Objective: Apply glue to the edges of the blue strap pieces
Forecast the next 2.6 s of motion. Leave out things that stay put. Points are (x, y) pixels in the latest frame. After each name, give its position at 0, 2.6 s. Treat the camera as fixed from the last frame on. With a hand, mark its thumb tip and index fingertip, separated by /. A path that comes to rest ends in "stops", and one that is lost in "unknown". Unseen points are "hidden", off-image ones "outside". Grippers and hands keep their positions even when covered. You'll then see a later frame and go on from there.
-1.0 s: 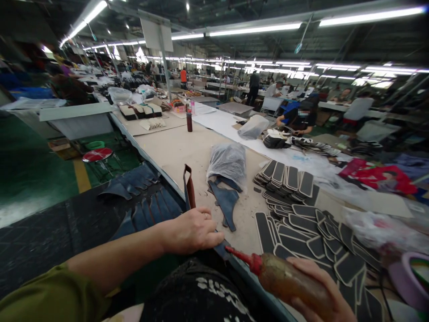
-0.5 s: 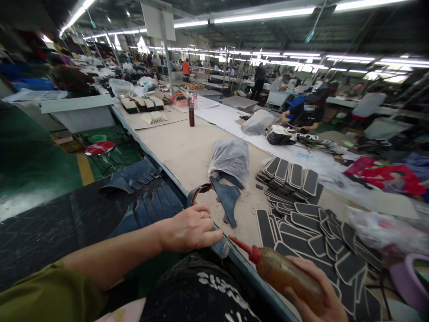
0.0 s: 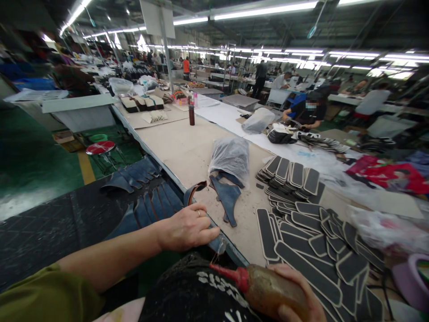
blue leather strap piece: (190, 197) (120, 238)
left hand: (210, 233)/(218, 233) (103, 218)/(102, 222)

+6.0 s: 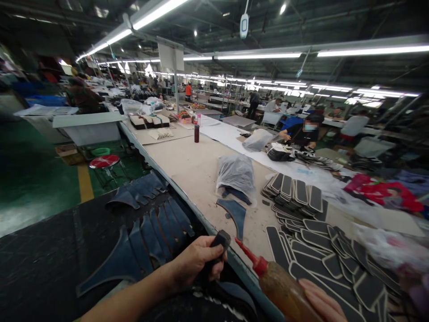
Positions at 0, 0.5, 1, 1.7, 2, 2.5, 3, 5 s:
glue bottle with red nozzle: hidden hidden (280, 290) (324, 320) outside (315, 321) (302, 313) hidden
blue leather strap piece: (218, 259) (228, 262) (227, 264) (239, 271) (209, 226) (213, 229) (213, 229) (270, 227)
left hand: (225, 246)/(224, 258) (234, 254)/(232, 267) (234, 258)/(231, 270) (236, 267)/(239, 273) (234, 255)/(239, 258) (235, 256)/(240, 256) (235, 256)/(239, 255) (274, 188)/(281, 190)

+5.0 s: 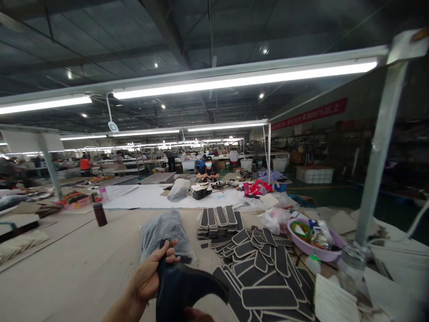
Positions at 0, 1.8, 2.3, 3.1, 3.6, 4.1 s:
blue leather strap piece: (182, 286) outside outside outside outside outside
left hand: (170, 243)/(175, 241) outside outside outside outside outside

